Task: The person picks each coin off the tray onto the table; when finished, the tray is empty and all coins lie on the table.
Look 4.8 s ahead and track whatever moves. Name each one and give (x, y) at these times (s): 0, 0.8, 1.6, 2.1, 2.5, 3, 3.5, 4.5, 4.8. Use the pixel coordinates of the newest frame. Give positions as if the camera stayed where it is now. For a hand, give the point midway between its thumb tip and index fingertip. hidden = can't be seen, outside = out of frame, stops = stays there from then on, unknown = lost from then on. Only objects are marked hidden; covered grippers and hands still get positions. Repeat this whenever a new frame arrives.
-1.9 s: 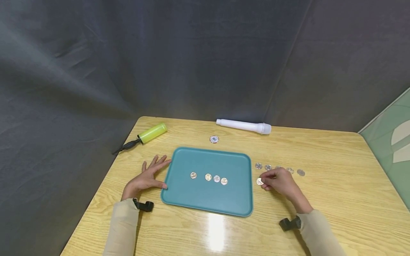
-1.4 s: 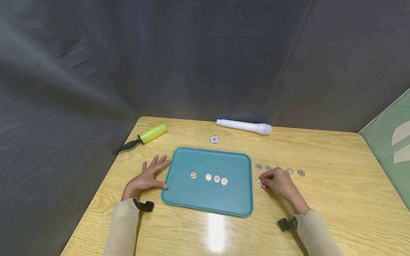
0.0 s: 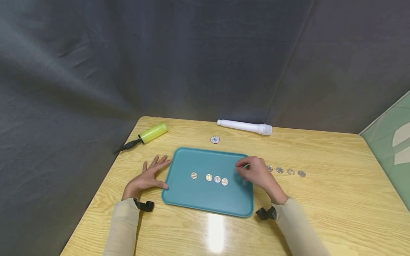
silver coin: (225, 181) (225, 181) (225, 181) (225, 181) (226, 180) (227, 182) (229, 182) (252, 179) (259, 179)
right hand: (241, 168) (229, 178) (225, 182) (226, 182) (228, 182) (231, 182) (234, 181) (257, 177) (264, 177)

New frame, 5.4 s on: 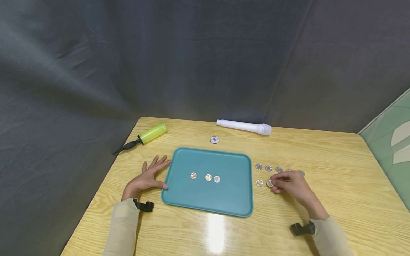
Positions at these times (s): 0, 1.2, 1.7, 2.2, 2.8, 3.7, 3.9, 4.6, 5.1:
right hand: (276, 181) (276, 184) (275, 181) (263, 172) (240, 168) (224, 175) (223, 176) (220, 179) (219, 177)

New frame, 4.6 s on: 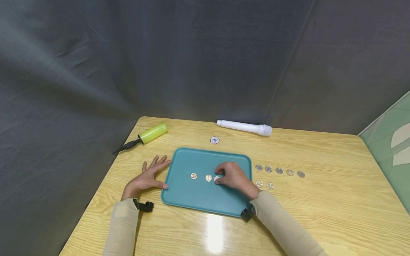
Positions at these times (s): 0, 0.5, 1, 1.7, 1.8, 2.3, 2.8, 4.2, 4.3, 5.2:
silver coin: (217, 179) (218, 177) (218, 177) (220, 176) (220, 176) (221, 178) (225, 176) (264, 178) (266, 178) (283, 186)
right hand: (220, 179) (220, 178) (220, 178) (222, 179) (223, 178) (226, 178) (230, 175) (271, 175) (273, 176) (289, 185)

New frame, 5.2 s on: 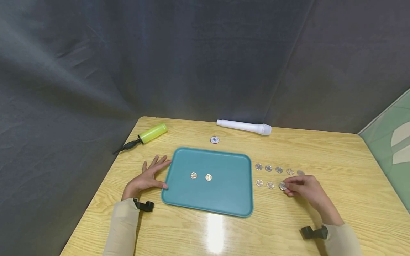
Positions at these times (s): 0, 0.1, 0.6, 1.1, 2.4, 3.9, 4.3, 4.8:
right hand: (289, 184) (290, 185) (288, 186) (288, 186) (267, 170) (231, 169) (223, 172) (217, 174)

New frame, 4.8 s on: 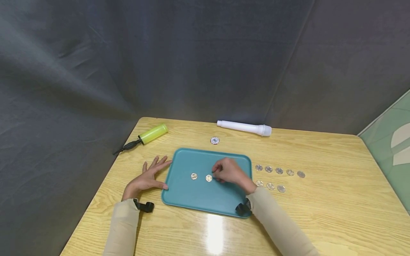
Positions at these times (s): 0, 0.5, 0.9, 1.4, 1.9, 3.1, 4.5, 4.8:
gold coin: (209, 178) (209, 178) (209, 178) (209, 176) (211, 176) (216, 176) (240, 177) (247, 178)
right hand: (217, 175) (213, 177) (211, 178) (212, 177) (214, 177) (221, 174) (245, 174) (252, 175)

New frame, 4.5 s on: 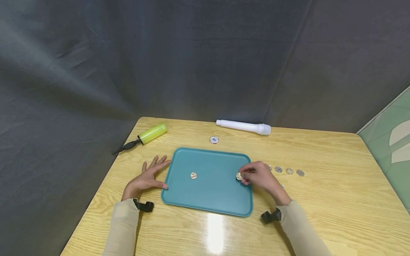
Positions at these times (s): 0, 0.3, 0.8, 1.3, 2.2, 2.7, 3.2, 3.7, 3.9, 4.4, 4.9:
gold coin: (240, 176) (246, 177) (258, 178) (268, 180) (285, 184) (293, 188) (292, 188) (292, 188) (292, 189) (292, 189) hidden
right hand: (245, 173) (252, 174) (263, 176) (274, 178) (291, 182) (301, 187) (300, 188) (301, 188) (301, 184) (283, 175) (260, 169)

